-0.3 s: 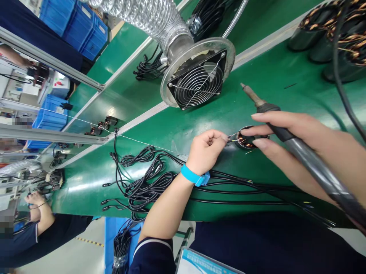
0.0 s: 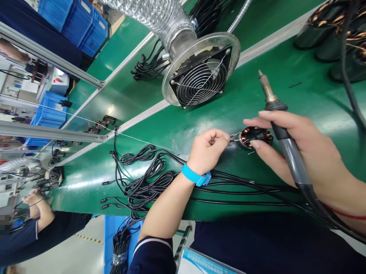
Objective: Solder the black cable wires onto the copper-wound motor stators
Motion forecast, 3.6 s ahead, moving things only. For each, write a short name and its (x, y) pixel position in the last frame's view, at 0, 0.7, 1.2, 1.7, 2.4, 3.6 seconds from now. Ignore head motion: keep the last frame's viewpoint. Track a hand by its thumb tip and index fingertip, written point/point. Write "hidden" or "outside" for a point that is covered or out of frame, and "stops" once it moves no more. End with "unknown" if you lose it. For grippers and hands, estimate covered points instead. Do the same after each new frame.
soldering iron: (287, 145) (269, 151) (274, 148) (331, 163) (332, 181) (324, 172)
left hand: (229, 136)/(228, 141) (230, 137)/(229, 144) (235, 145)/(235, 148) (237, 147)/(234, 152) (237, 144)/(235, 149) (238, 143)/(235, 147)
right hand: (249, 141)/(252, 114) (241, 142)/(238, 122) (239, 145)/(241, 120) (297, 164)/(297, 151) (303, 178)/(306, 174) (292, 171)/(290, 157)

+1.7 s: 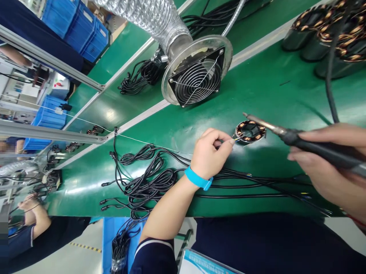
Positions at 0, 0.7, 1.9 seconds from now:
soldering iron: (317, 148) (320, 165) (312, 157)
right hand: (288, 150)/(288, 140) (295, 164)/(298, 161) (285, 158)/(282, 145)

